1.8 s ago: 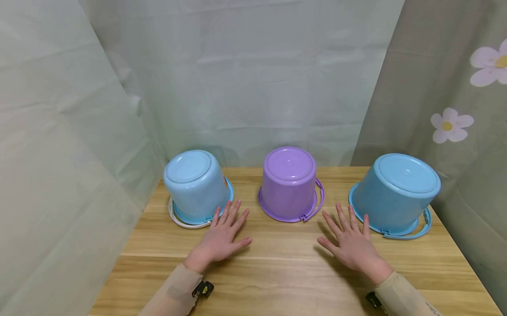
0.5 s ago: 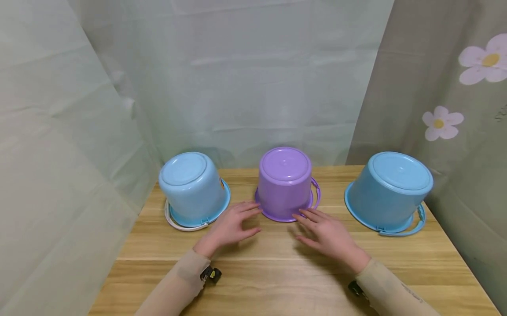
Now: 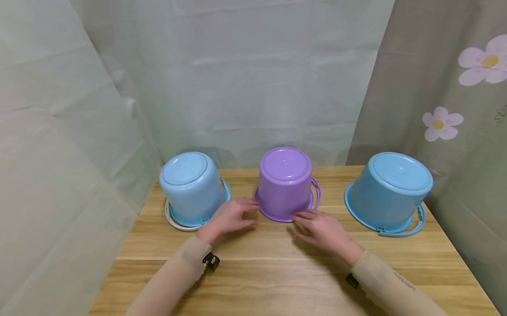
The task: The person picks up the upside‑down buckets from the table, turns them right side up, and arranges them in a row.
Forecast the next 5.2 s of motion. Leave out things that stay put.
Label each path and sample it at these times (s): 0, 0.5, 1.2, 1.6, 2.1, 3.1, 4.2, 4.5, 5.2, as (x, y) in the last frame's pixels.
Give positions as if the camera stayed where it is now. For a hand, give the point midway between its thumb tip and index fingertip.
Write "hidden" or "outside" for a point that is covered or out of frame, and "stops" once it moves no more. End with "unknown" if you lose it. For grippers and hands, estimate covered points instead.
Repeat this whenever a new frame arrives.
left hand: (250, 217) (249, 215) (251, 214) (252, 214) (252, 214) (253, 214) (254, 212) (257, 215) (257, 209)
right hand: (286, 228) (282, 228) (282, 226) (283, 226) (285, 224) (287, 222) (289, 220) (294, 219) (294, 214)

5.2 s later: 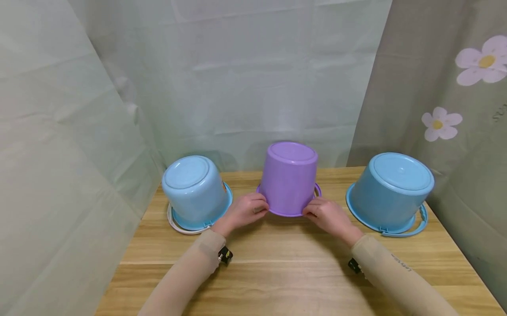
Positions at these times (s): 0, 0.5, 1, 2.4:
purple plastic bucket: (289, 180) (289, 179) (288, 178) (289, 162)
left hand: (259, 211) (257, 209) (257, 209) (256, 192)
right hand: (296, 216) (296, 215) (298, 214) (302, 198)

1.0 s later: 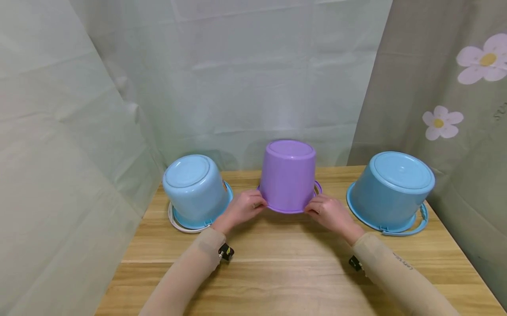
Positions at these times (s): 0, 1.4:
purple plastic bucket: (288, 177) (289, 161)
left hand: (258, 208) (256, 191)
right hand: (298, 212) (302, 197)

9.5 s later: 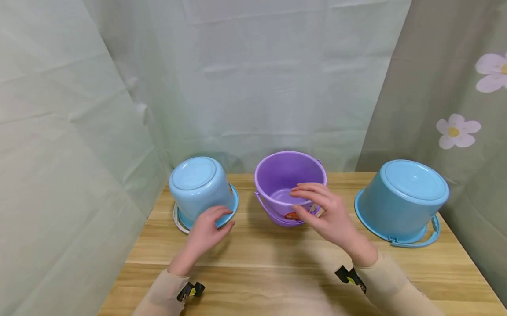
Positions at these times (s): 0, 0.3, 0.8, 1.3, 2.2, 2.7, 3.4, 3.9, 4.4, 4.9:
left hand: (224, 219) (217, 223) (212, 227) (203, 230) (185, 236) (185, 237) (186, 239) (181, 237) (179, 234) (178, 234)
right hand: (284, 204) (249, 237) (225, 235) (223, 223) (219, 227) (220, 226) (221, 226) (220, 223) stops

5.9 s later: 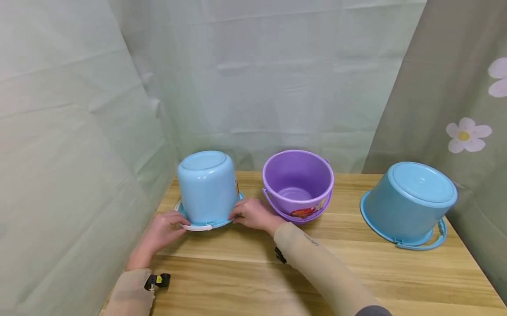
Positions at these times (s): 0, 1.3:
light blue bucket with white handle: (208, 190) (199, 181)
left hand: (177, 228) (164, 222)
right hand: (222, 222) (215, 211)

